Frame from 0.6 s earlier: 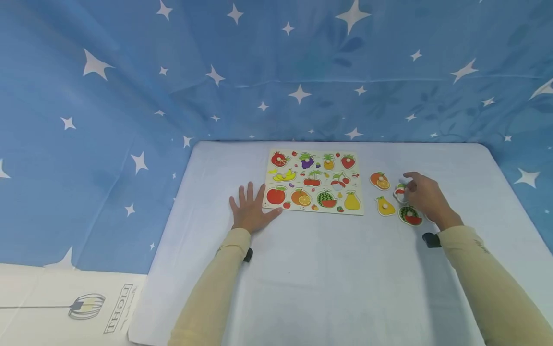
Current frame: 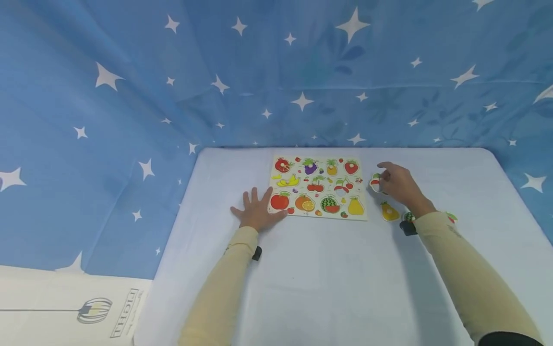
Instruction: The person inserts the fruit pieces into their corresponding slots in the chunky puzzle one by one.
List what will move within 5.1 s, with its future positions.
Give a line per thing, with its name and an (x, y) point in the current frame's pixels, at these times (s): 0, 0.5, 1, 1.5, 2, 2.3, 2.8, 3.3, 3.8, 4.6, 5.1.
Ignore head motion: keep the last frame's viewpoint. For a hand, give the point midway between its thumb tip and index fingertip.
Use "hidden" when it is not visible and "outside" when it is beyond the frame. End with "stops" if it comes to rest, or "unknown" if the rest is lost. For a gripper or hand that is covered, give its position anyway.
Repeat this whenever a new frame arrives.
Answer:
red and white lychee puzzle piece: (378, 183) (344, 184) stops
red apple puzzle piece: (449, 218) (449, 218) (449, 218) (449, 218) (449, 218) (447, 218) (443, 217) (440, 215) (408, 197) (317, 180) (280, 199)
right hand: (384, 175) (350, 173) (344, 180) (345, 175) (389, 183) (424, 195) (448, 209) (448, 209) (414, 188) (321, 171) (285, 193)

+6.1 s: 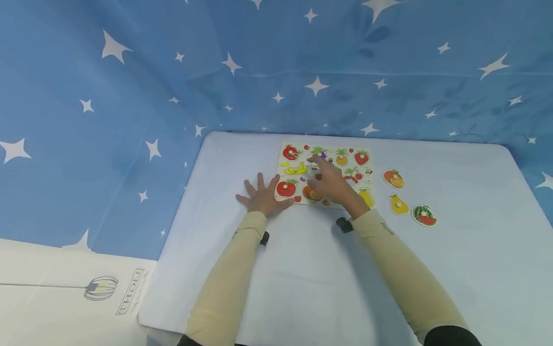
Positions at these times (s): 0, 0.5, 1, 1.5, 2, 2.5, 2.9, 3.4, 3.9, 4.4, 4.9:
orange fruit puzzle piece: (394, 179) (394, 179) (394, 179) (394, 179) (394, 179) (394, 179) (392, 175) (386, 175) (345, 175) (313, 190) (312, 191)
right hand: (312, 170) (386, 164) (427, 178) (427, 191) (424, 191) (412, 183) (399, 174) (395, 168) (351, 168) (316, 183) (313, 184)

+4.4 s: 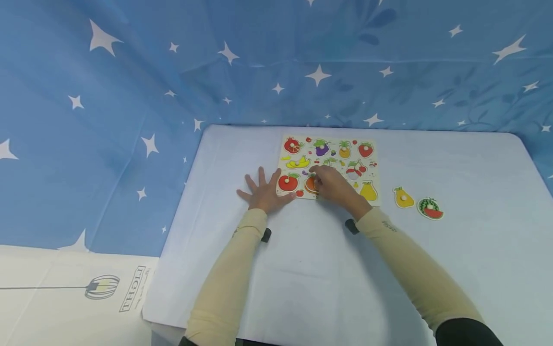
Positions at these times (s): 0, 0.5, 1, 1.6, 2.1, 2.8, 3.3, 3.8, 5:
watermelon puzzle piece: (430, 209) (430, 209) (430, 209) (430, 209) (431, 207) (431, 207) (424, 202) (407, 194) (347, 189)
right hand: (316, 177) (314, 178) (370, 173) (439, 193) (436, 199) (438, 198) (432, 192) (413, 184) (354, 178)

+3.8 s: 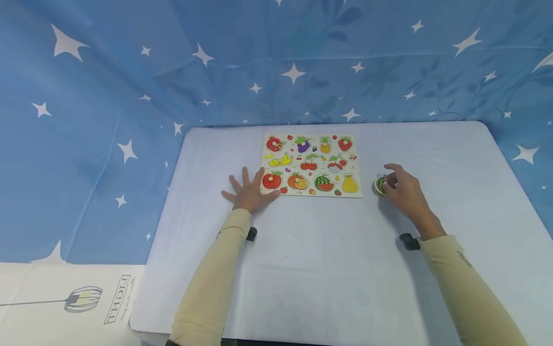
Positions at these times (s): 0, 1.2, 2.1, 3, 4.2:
watermelon puzzle piece: (384, 185) (328, 184) stops
yellow pear puzzle piece: (383, 188) (383, 188) (383, 188) (383, 188) (367, 185)
right hand: (390, 175) (334, 172) (332, 172) (389, 174) (374, 174)

